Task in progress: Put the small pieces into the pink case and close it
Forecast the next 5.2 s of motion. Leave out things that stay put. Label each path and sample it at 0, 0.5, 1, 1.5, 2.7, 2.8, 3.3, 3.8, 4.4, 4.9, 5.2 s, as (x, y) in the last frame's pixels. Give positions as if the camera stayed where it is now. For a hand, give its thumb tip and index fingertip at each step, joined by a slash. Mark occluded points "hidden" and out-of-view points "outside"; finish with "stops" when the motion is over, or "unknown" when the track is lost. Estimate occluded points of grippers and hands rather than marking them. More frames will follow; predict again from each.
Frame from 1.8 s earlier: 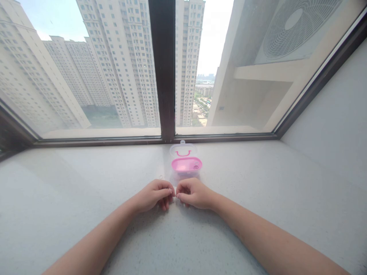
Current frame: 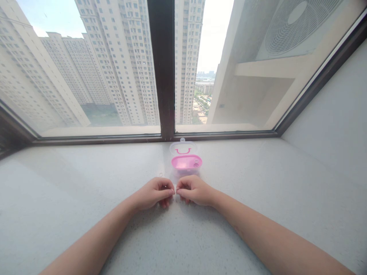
tiny stud earring: (175, 191) (175, 191) (175, 191) (175, 191) (174, 196) (174, 196) (174, 193) (173, 194) (203, 151) (195, 156) (194, 157)
right hand: (179, 194)/(180, 195) (179, 193)/(180, 196) (178, 193)/(179, 197) (176, 194)/(178, 198) (175, 200)/(178, 199) (175, 200)/(178, 197) (177, 196)/(172, 196) (177, 196)/(173, 197) (203, 150)/(203, 152) (197, 157)/(196, 158) (197, 160)/(195, 161)

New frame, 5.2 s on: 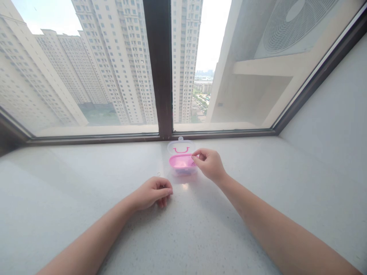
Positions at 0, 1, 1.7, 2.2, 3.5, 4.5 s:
tiny clear stud piece: (159, 173) (159, 173) (159, 173) (159, 177) (163, 183) (167, 185)
left hand: (173, 191)/(170, 197) (173, 190)/(171, 196) (159, 174)/(159, 169) (159, 178)/(160, 179) (161, 184)/(165, 185) (164, 187)/(169, 190)
right hand: (195, 159)/(193, 160) (192, 164)/(188, 166) (176, 197)/(168, 187) (173, 206)/(164, 188) (175, 204)/(163, 191) (175, 198)/(167, 191)

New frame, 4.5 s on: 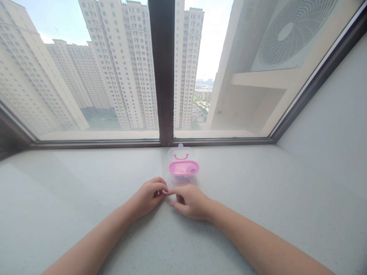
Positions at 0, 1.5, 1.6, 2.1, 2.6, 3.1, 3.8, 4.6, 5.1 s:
right hand: (174, 205)/(167, 198) (175, 200)/(175, 204) stops

